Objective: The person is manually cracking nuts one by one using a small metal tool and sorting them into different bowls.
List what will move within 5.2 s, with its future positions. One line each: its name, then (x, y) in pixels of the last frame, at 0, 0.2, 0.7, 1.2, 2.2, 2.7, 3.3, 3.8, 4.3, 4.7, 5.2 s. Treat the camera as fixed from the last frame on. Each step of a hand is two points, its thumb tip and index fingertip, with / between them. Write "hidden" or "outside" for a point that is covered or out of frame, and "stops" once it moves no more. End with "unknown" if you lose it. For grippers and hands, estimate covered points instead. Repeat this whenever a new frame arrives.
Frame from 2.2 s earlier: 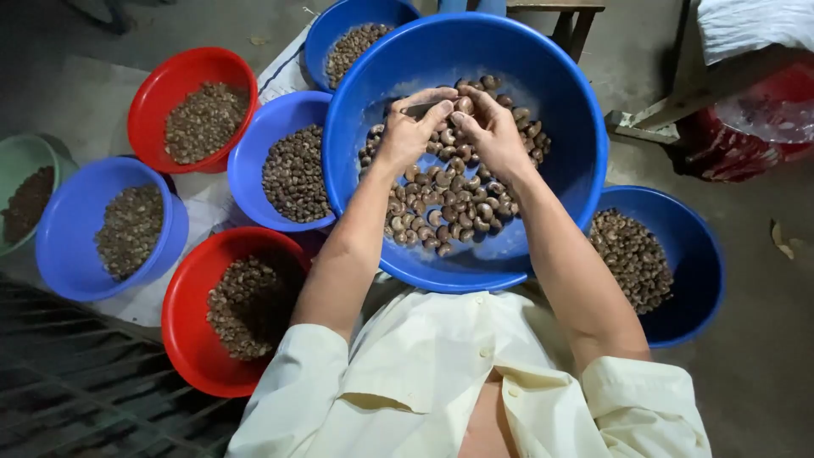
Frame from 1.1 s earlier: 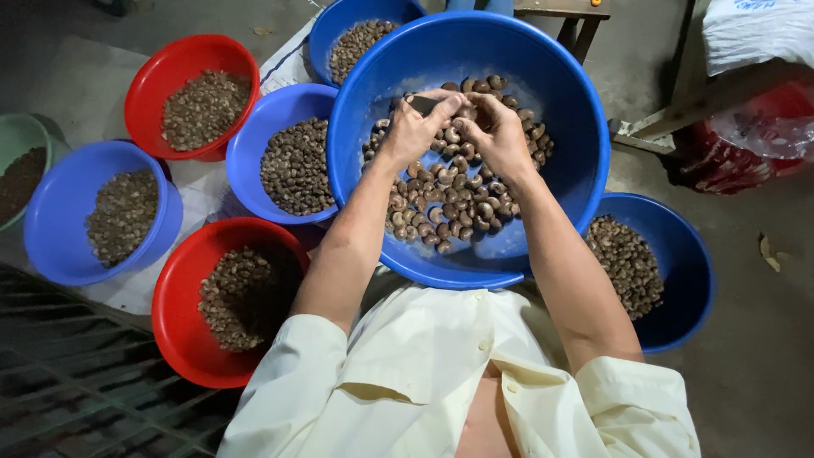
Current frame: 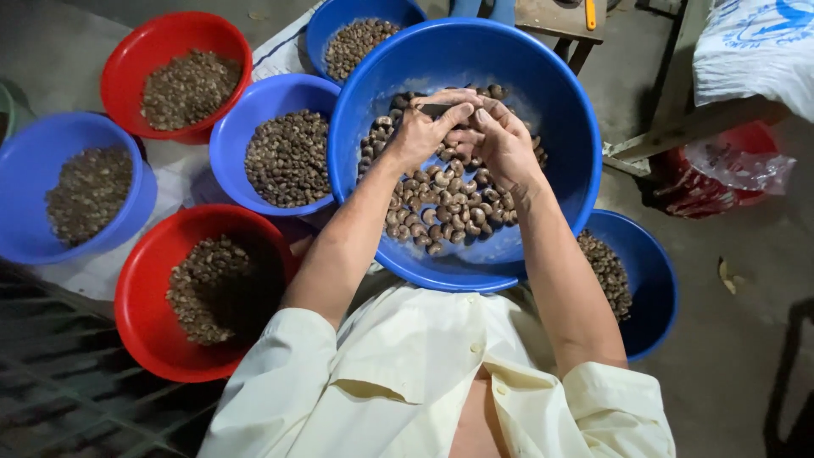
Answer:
small metal blade: (436, 109) (433, 108) (418, 96) (415, 98) (432, 96) (424, 95) (424, 98) (431, 104) stops
brown cashew nut: (476, 112) (476, 111) (477, 111) (647, 204) hidden hidden hidden hidden hidden hidden hidden
brown cashew nut: hidden hidden hidden hidden hidden hidden (454, 145) (469, 108) stops
left hand: (474, 109)/(478, 102) (467, 100)/(476, 93) (447, 87)/(451, 87) (445, 89)/(443, 82) (445, 91)/(449, 82) (442, 93)/(447, 84) (441, 96)/(447, 86) (457, 107)/(465, 98) stops
right hand: (481, 112)/(471, 98) (484, 110)/(474, 99) (480, 115)/(476, 101) (636, 201)/(645, 196) (440, 183)/(441, 171) (444, 154)/(442, 130) (449, 144)/(452, 143) (476, 109)/(474, 96) (471, 122)/(470, 91) (455, 120)/(467, 92) (459, 125)/(466, 94)

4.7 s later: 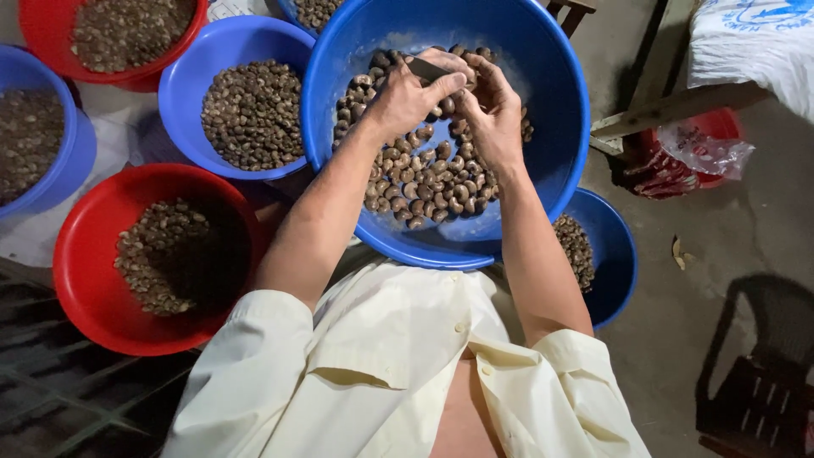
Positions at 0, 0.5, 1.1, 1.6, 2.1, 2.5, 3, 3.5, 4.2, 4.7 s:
small metal blade: (429, 70) (428, 67) (429, 71) (429, 73) (389, 82) (342, 160) (330, 163) (354, 131) (443, 84) (434, 71)
brown cashew nut: (471, 80) (465, 81) (476, 80) (476, 84) (615, 158) hidden hidden hidden hidden hidden
left hand: (461, 81)/(467, 74) (458, 75)/(466, 68) (466, 78)/(474, 66) (466, 80)/(476, 73) (432, 88)/(441, 78) (377, 156)/(382, 141) (365, 148)/(369, 142) (405, 133)/(400, 121) (471, 91)/(480, 80) (465, 78)/(473, 65)
right hand: (454, 89)/(468, 58) (457, 95)/(467, 60) (487, 80)/(466, 67) (485, 81)/(466, 70) (612, 165)/(620, 142) (595, 222)/(606, 215) (403, 177)/(404, 167) (416, 132)/(416, 134) (500, 79)/(477, 72) (484, 86)/(479, 76)

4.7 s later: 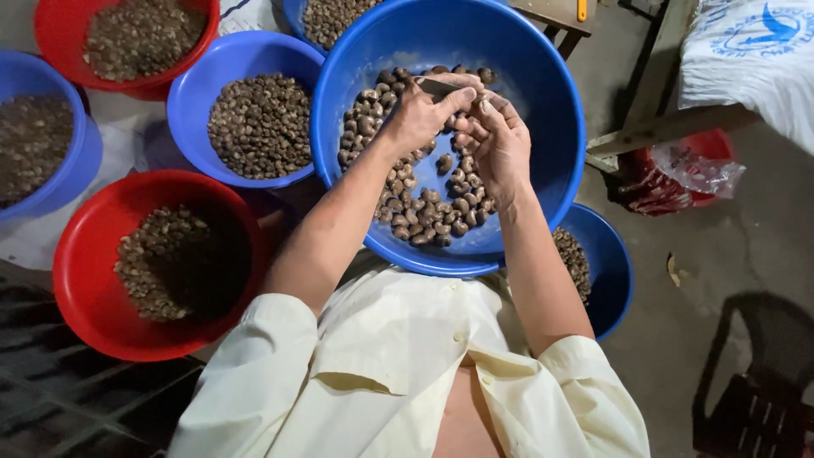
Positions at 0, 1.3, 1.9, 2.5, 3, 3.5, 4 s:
brown cashew nut: (480, 98) (488, 96) (485, 102) (484, 108) (525, 112) (565, 229) hidden
right hand: (487, 104)/(482, 94) (502, 103)/(486, 95) (489, 103)/(490, 91) (475, 113)/(484, 93) (518, 120)/(529, 106) (596, 220)/(614, 212) (443, 166)/(460, 152)

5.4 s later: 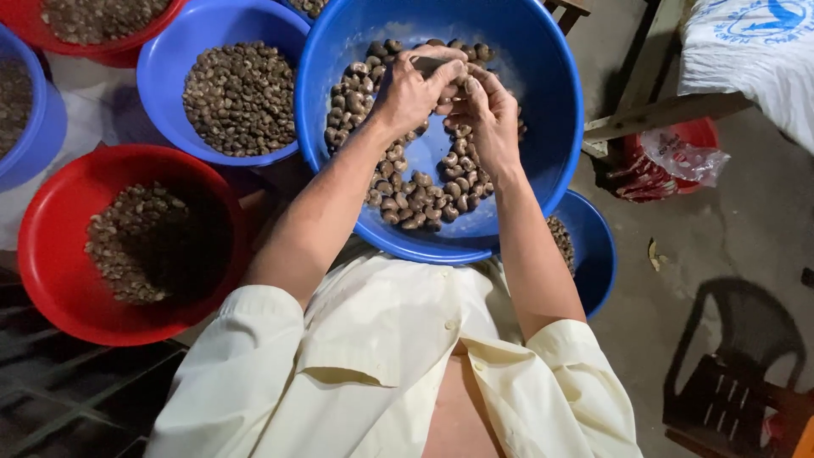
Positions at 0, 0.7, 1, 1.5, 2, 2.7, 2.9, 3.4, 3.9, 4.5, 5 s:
small metal blade: (430, 65) (432, 71) (430, 66) (431, 67) (431, 67) (429, 65) (429, 66) (431, 66) (432, 66) (435, 65) (438, 80)
brown cashew nut: (462, 80) (463, 87) (464, 82) (462, 86) (463, 81) (477, 72) (476, 73) (479, 73) (519, 83) hidden hidden
left hand: (460, 68)/(465, 57) (464, 77)/(469, 69) (461, 76)/(464, 67) (461, 75)/(467, 66) (462, 73)/(470, 60) (469, 70)/(477, 58) (468, 71)/(475, 56) (472, 72)/(482, 59) (462, 70)/(469, 63) (455, 70)/(456, 64) (452, 77)/(456, 65)
right hand: (468, 80)/(458, 68) (458, 90)/(470, 59) (455, 89)/(469, 66) (459, 88)/(470, 68) (461, 86)/(469, 65) (478, 79)/(470, 62) (474, 83)/(474, 64) (480, 81)/(483, 62) (510, 92)/(522, 76) (601, 201)/(609, 191) (447, 129)/(452, 102)

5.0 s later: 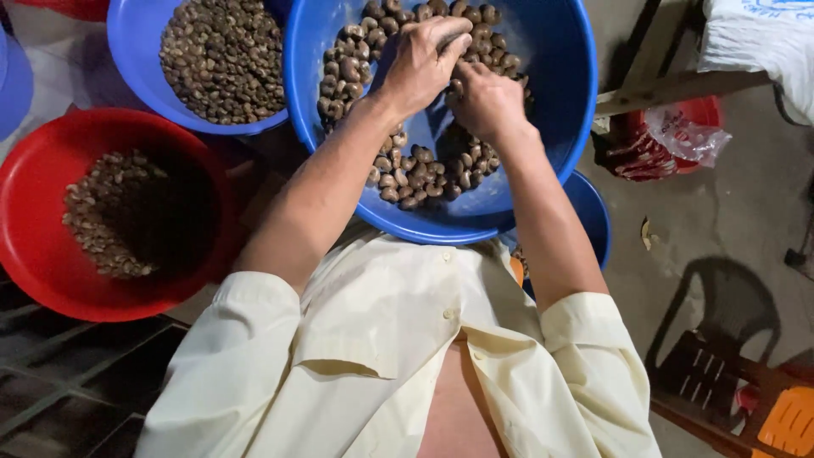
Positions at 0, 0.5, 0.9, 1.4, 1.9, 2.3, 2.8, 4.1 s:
small metal blade: (448, 42) (446, 33) (443, 26) (438, 25) (439, 25) (435, 22) (439, 28) (444, 31)
brown cashew nut: hidden (474, 46) (491, 34) (482, 40) (484, 45) (475, 46) (479, 49) (496, 43)
left hand: (464, 39)/(469, 25) (470, 30)/(475, 15) (478, 33)/(488, 18) (480, 30)/(484, 20) (481, 35)/(486, 25) (472, 29)/(479, 16) (479, 40)/(488, 24) (489, 39)/(502, 30)
right hand: (453, 98)/(460, 67) (480, 50)/(465, 48) (498, 41)/(482, 20) (482, 49)/(478, 24) (475, 52)/(484, 22) (465, 58)/(478, 31) (473, 54)/(483, 34) (507, 45)/(496, 17)

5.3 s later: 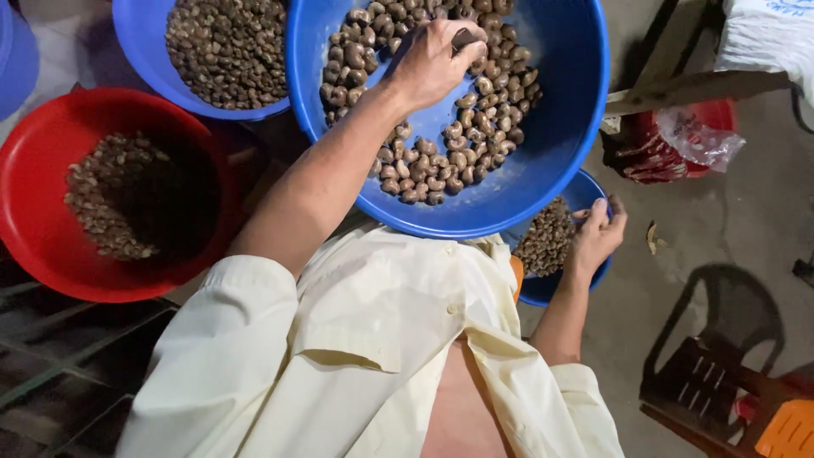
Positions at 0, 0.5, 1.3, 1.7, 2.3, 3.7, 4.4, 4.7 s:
small metal blade: (464, 38) (465, 52) (447, 26) (434, 51) (398, 95) stops
brown cashew nut: hidden hidden (488, 20) (478, 47) (447, 95) stops
left hand: (479, 45)/(484, 43) (463, 53)/(479, 33) (483, 28)/(489, 14) (469, 56)/(480, 38) (432, 103)/(444, 86) (433, 98)/(448, 90) (434, 97)/(450, 85) (437, 99)/(455, 86)
right hand: (605, 203)/(610, 195) (467, 110)/(481, 92) (500, 26)/(497, 8) (479, 56)/(481, 42) (437, 105)/(453, 76) (443, 101)/(454, 80) (440, 105)/(452, 80) (451, 102)/(447, 77)

